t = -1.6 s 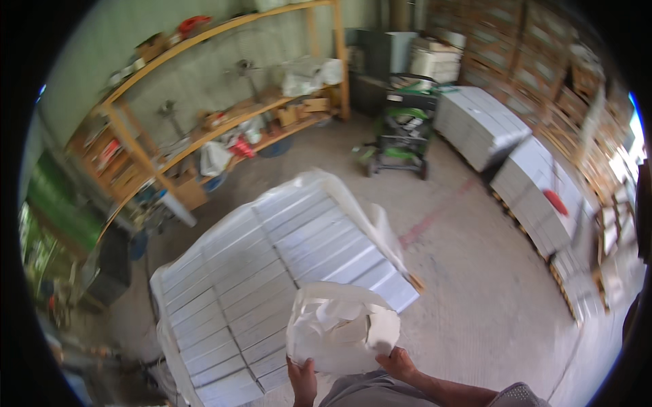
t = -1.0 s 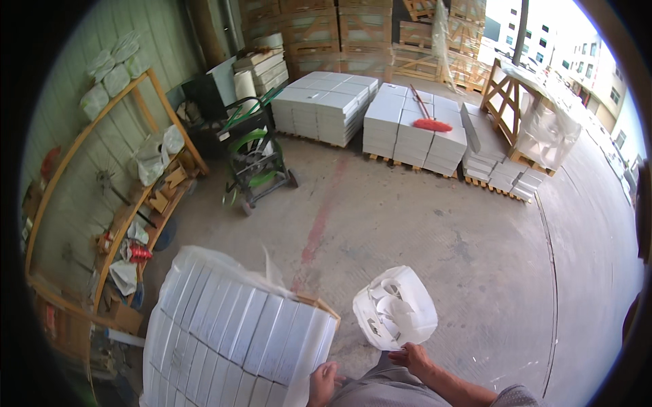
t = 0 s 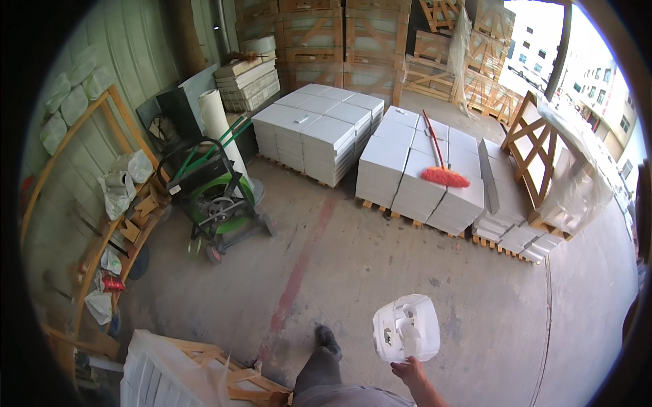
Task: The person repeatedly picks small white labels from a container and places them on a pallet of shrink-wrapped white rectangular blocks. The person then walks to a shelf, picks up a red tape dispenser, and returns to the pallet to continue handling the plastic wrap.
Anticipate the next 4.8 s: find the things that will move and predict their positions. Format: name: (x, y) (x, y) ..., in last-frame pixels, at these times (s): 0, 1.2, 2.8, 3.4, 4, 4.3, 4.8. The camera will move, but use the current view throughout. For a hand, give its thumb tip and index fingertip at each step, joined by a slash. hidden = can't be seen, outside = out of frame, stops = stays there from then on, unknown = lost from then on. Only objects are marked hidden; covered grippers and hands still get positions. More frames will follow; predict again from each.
white plastic container: (406, 329) (400, 149) hidden hidden hidden hidden hidden
left hand: (286, 394)/(286, 397) (316, 300)/(318, 304) (246, 308)/(253, 309) (171, 322)/(174, 320) (154, 338)/(157, 335) (160, 352)/(164, 350) (138, 373)/(142, 372)
right hand: (399, 361)/(398, 360) (403, 162)/(404, 158) (249, 224)/(252, 229) (191, 244)/(196, 247) (157, 263)/(158, 266) (129, 287)/(132, 287) (124, 302)/(127, 303)

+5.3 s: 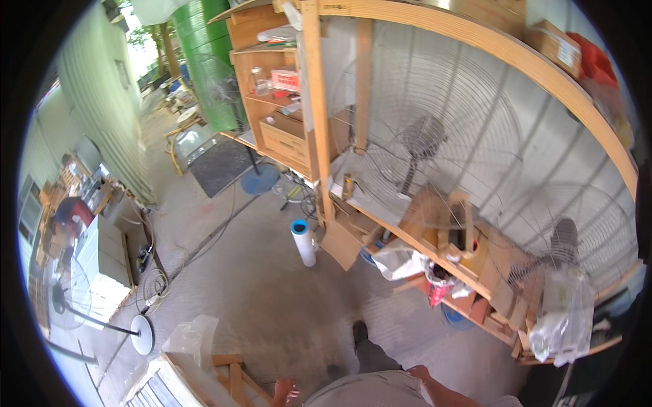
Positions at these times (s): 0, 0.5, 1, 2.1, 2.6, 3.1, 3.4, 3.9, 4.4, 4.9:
left hand: (290, 379)/(294, 382) (292, 358)/(290, 365) (272, 320)/(269, 330) (284, 342)/(289, 344) (278, 335)/(284, 337) (271, 336)/(276, 339) (249, 321)/(253, 324) (252, 307)/(254, 310) (295, 324)/(296, 328) (310, 342)/(313, 345)
right hand: (406, 372)/(406, 372) (374, 279)/(375, 282) (344, 258)/(344, 263) (311, 188)/(314, 200) (311, 188)/(314, 199) (311, 217)/(313, 223) (344, 273)/(345, 281) (414, 323)/(413, 327) (467, 281)/(470, 277) (463, 268)/(467, 260)

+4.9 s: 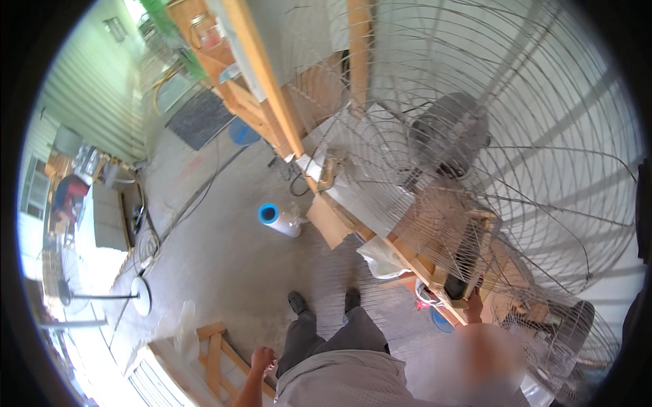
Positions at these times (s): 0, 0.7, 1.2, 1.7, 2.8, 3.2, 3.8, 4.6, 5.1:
red tape dispenser: (475, 292) (469, 310) (385, 316) (271, 358) outside outside outside outside outside
translucent plastic wrap sheet: (165, 337) (165, 337) (165, 337) (165, 337) (165, 337) (165, 337) (165, 337) outside outside
left hand: (271, 350)/(274, 353) (276, 343)/(280, 347) (308, 330)/(314, 334) (270, 360)/(285, 354) outside outside outside outside outside
right hand: (462, 297)/(470, 287) (456, 319)/(460, 322) (391, 334)/(393, 334) (298, 367)/(298, 358) outside outside outside outside outside

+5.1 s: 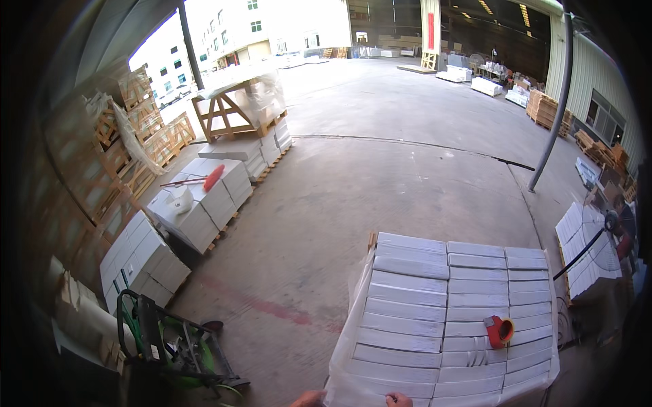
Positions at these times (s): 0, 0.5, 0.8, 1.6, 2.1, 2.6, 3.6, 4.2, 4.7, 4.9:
translucent plastic wrap sheet: (344, 366) (351, 349) (352, 338) (352, 332) (353, 327) (354, 328) (394, 319) (398, 320) (397, 333) (407, 319)
left hand: (323, 391)/(327, 396) (332, 360)/(333, 367) (341, 340)/(345, 346) (351, 342)/(351, 344) (350, 337)/(351, 340) (348, 344)/(349, 346) (436, 296)/(437, 295) (450, 301)/(449, 299) (433, 309)/(434, 297) (418, 319)/(416, 303)
right hand: (388, 398)/(388, 394) (369, 377)/(372, 373) (398, 351)/(410, 338) (396, 353)/(409, 339) (395, 351)/(409, 337) (396, 351)/(410, 336) (409, 349)/(414, 343) (383, 398)/(380, 401) outside (457, 370)/(458, 370)

